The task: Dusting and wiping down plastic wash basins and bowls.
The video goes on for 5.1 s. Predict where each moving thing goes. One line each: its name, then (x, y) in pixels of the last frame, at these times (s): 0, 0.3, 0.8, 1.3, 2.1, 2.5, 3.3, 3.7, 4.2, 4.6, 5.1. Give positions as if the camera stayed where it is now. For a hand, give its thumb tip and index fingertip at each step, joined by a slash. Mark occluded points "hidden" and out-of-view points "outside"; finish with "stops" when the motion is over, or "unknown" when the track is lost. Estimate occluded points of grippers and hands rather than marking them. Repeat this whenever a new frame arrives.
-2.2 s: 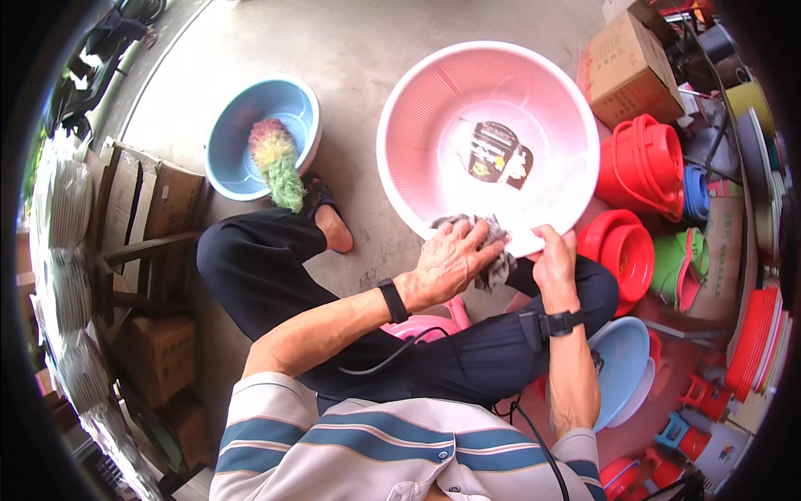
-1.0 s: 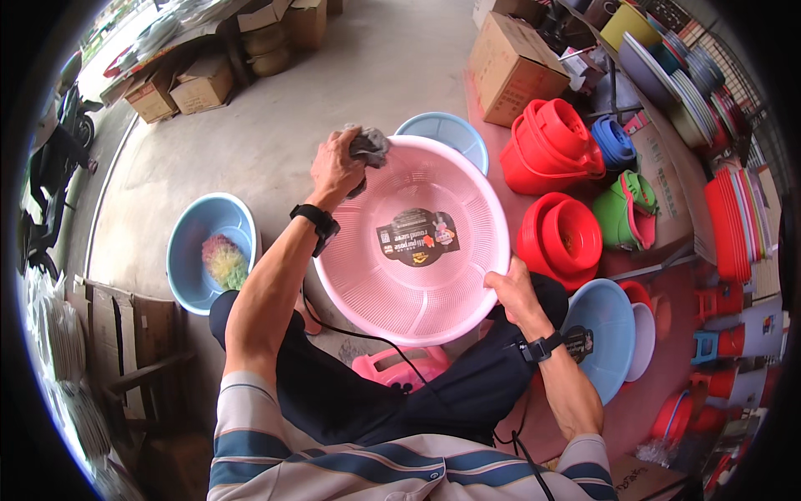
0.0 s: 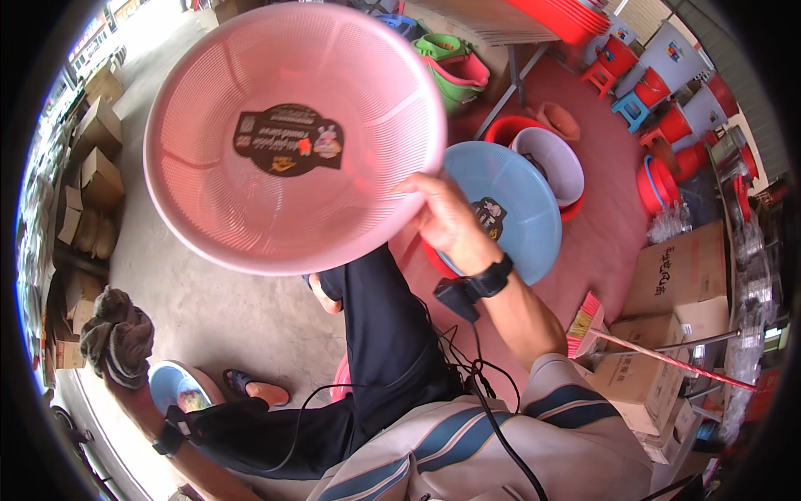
pink plastic sieve basin: (294, 139) (442, 155) (510, 203) (493, 211) (481, 210) stops
grey cleaning rag: (119, 336) (140, 312) (161, 310) (171, 318) (189, 317) (187, 330) (226, 228) (277, 220) (287, 215) (299, 220) (289, 236)
left hand: (104, 359)/(108, 340) (119, 328)/(128, 308) (141, 316)/(152, 298) (153, 324)/(161, 307) (166, 319)/(175, 303) (168, 335)/(174, 320) (209, 222)/(218, 208) (263, 236)/(277, 200) (276, 214)/(279, 198) (284, 207)/(295, 199) (280, 223)/(288, 215)
right hand: (402, 180)/(397, 168) (537, 219)/(533, 210) (554, 259)/(555, 254) (544, 258)/(548, 261) (519, 242)/(529, 220) (446, 246)/(439, 229) (271, 215)/(271, 217) (286, 189)/(275, 199) (300, 180)/(295, 190) (312, 181)/(289, 193) (364, 228)/(359, 232)

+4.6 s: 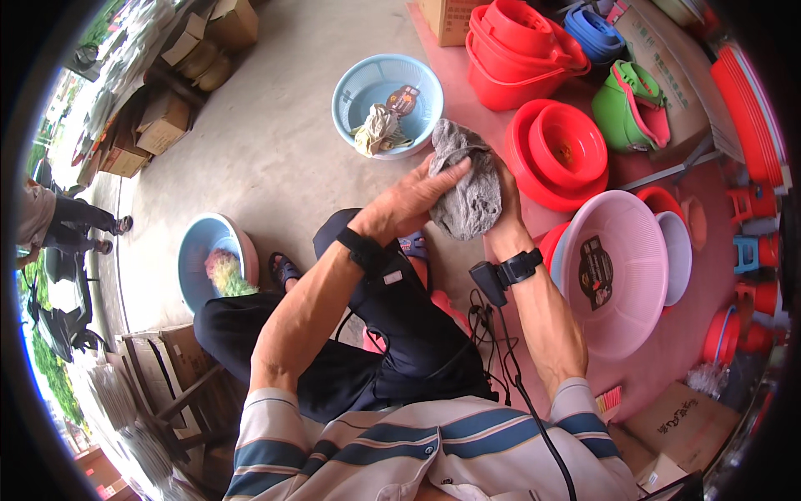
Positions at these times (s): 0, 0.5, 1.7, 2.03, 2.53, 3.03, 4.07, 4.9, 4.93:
grey cleaning rag: (464, 180) (443, 189) (438, 205) (442, 208) (443, 205) (438, 203) (477, 178) (344, 132) (342, 135)
left hand: (465, 164)/(471, 157) (443, 170)/(454, 166) (437, 180)/(448, 186) (441, 183)/(451, 183) (439, 180)/(449, 177) (443, 185)/(448, 176) (467, 160)/(492, 169) (346, 117)/(340, 113) (347, 121)/(339, 117)
right hand: (497, 151)/(466, 144) (521, 230)/(510, 227) (495, 448)/(488, 440) (508, 438)/(500, 442) (495, 434)/(487, 434) (496, 425)/(489, 430) unknown

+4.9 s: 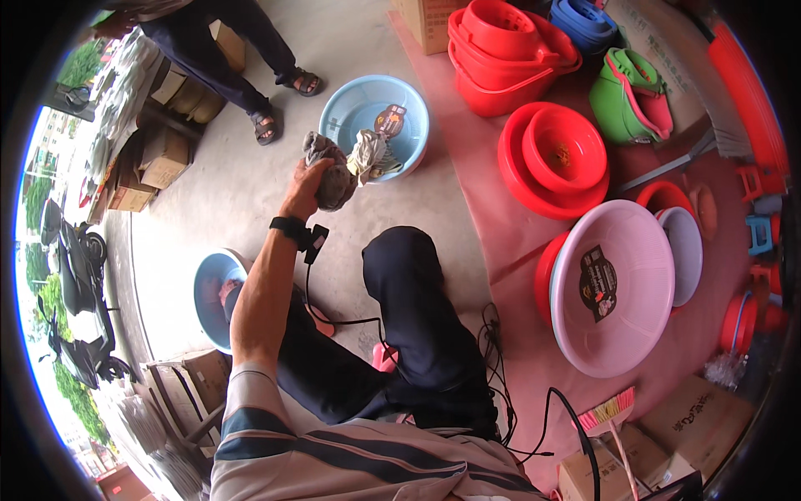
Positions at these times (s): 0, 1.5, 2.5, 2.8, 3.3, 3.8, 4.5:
grey cleaning rag: (329, 173) (406, 134) (406, 134) (406, 134) (406, 134) (406, 134) hidden
left hand: (332, 157)/(326, 153) (335, 216)/(339, 214) (172, 230)/(196, 223) (178, 282)/(204, 272) (214, 436)/(243, 420) outside outside

